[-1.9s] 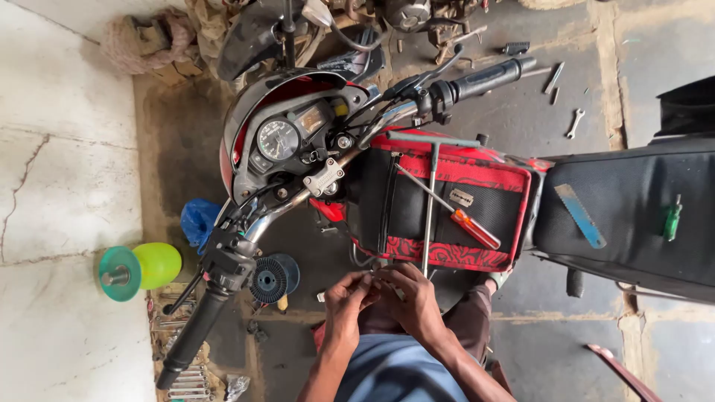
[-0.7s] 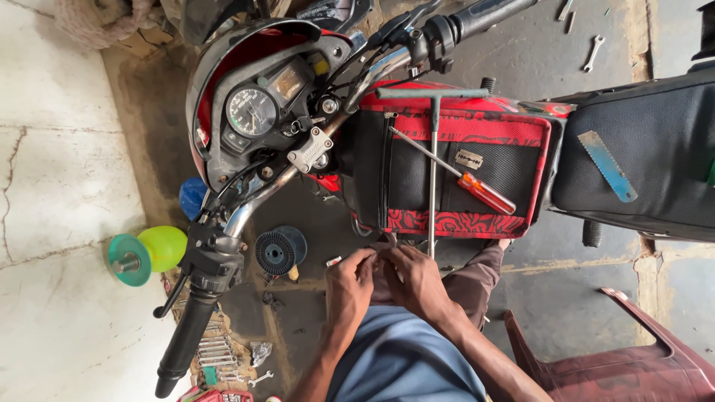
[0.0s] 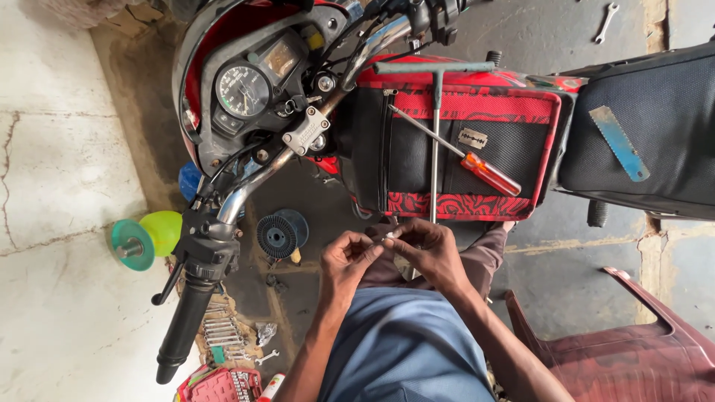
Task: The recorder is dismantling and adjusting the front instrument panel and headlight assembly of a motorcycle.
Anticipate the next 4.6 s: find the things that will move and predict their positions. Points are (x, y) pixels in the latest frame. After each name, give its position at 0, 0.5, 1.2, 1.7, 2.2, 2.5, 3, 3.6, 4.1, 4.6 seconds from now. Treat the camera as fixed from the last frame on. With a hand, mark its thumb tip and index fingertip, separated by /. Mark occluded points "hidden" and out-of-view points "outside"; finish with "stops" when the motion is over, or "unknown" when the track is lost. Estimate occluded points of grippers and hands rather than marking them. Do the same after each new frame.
small silver nut: (377, 243) (370, 239) (368, 229) (361, 227) (361, 226) (353, 229) (325, 245) (324, 253) stops
small metal screw: (389, 236) (388, 230) (402, 221) (420, 211) (417, 221) (414, 213) (385, 221) (375, 239) (361, 234) (356, 238)
left hand: (380, 249)/(373, 246) (372, 243)/(373, 231) (369, 234)/(369, 224) (359, 231)/(360, 221) (358, 230)/(360, 222) (351, 233)/(353, 223) (324, 248)/(327, 241) (321, 258)/(324, 248) stops
right hand: (390, 243)/(390, 238) (392, 234)/(389, 209) (405, 223)/(384, 228) (425, 212)/(412, 230) (409, 226)/(413, 223) (415, 217)/(409, 215) (384, 226)/(373, 210) (382, 234)/(373, 241) (369, 237)/(360, 241) (360, 239)/(372, 245)

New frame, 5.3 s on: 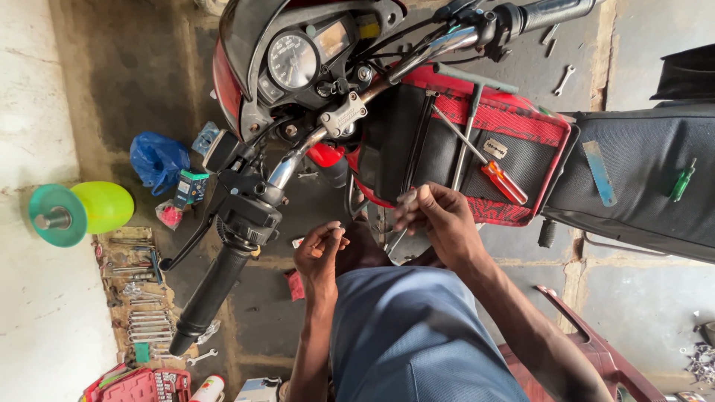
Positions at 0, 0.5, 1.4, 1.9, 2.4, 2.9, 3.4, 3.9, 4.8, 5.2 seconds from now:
small silver nut: (338, 228) hidden hidden hidden hidden (147, 243) (149, 245) (145, 259) hidden hidden
left hand: (338, 231)/(337, 224) (291, 253)/(288, 246) (117, 272)/(123, 275) (132, 252)/(134, 256) (127, 257)/(131, 259) (153, 242)/(160, 249) (143, 241)/(150, 246) (142, 266)/(140, 270) (288, 101)/(285, 66) (276, 100)/(271, 87)
right hand: (424, 188)/(406, 203) (380, 156)/(369, 169) (229, 47)/(232, 32) unknown

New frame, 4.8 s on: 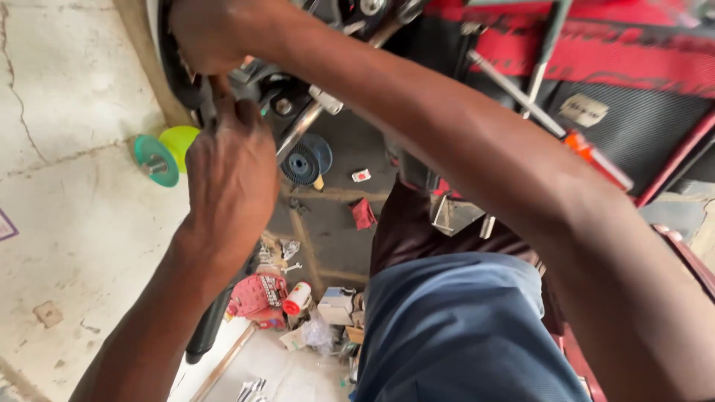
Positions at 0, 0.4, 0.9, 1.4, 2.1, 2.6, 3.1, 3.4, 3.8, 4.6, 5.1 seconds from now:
left hand: (254, 141)/(236, 99) (256, 121)/(246, 106) (252, 114)/(247, 112) (247, 115)/(245, 110) (257, 103)/(253, 101) (257, 122)/(254, 115) (256, 97)/(259, 100) (259, 126)/(260, 123) (225, 216)/(210, 191) (189, 234)/(189, 232) (194, 235)/(195, 231)

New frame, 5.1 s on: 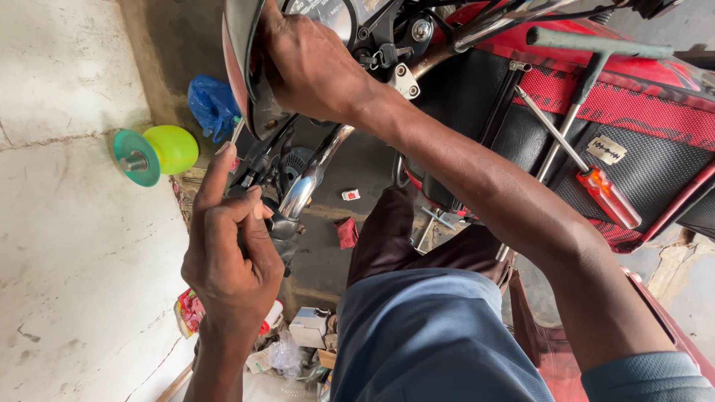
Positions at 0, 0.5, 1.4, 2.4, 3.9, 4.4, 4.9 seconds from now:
left hand: (249, 200)/(250, 196) (250, 200)/(252, 197) (253, 192)/(256, 194) (312, 120)/(305, 107) (299, 78)/(298, 66) (310, 78)/(303, 71) (298, 74)/(302, 74)
right hand: (275, 65)/(266, 6) (263, 54)/(263, 14) (262, 44)/(265, 7) (267, 53)/(261, 31) (287, 36)/(286, 32) (363, 20)/outside (440, 217)/(428, 185)

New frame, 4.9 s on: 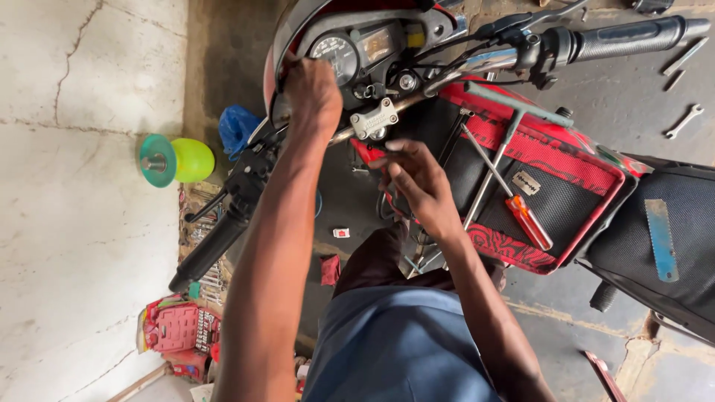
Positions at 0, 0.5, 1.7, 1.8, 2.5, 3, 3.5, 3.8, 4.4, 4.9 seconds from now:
left hand: (320, 76)/(323, 77) (323, 69)/(318, 53) (394, 211)/(406, 203) (393, 217)/(401, 202) (379, 214)/(382, 211) (355, 208)/(359, 204) (252, 240)/(255, 237) (142, 233)/(152, 233) (309, 109)/(318, 95) (316, 95)/(314, 93)
right hand: (394, 167)/(391, 146) (423, 204)/(421, 182) (405, 223)/(409, 208) (403, 225)/(406, 212) (387, 226)/(392, 213) (374, 206)/(376, 201) (298, 75)/(295, 50) (289, 74)/(284, 55) (302, 44)/(294, 57) (304, 63)/(306, 78)

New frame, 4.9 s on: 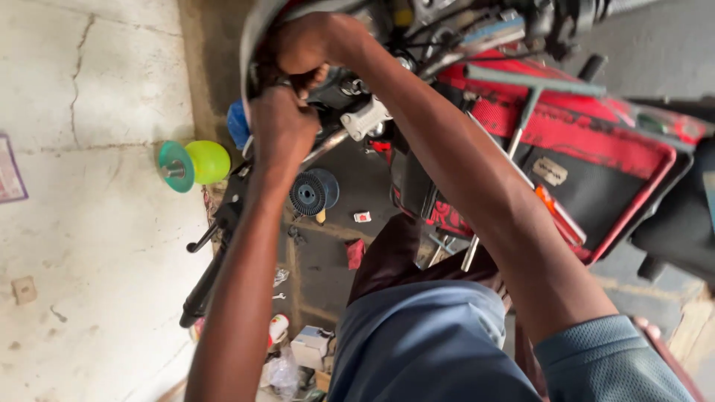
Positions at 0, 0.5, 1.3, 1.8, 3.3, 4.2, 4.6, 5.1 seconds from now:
left hand: (305, 106)/(303, 102) (314, 109)/(305, 107) (305, 104)/(304, 99) (312, 98)/(304, 98) (304, 101)/(301, 98) (258, 225)/(253, 213) (190, 249)/(186, 232) (200, 241)/(198, 225)
right hand: (286, 69)/(292, 85) (288, 67)/(285, 68) (291, 65)/(278, 61) (304, 64)/(295, 55) (317, 72)/(305, 69) (270, 72)/(264, 80) (276, 79)/(264, 87) (278, 66)/(266, 78)

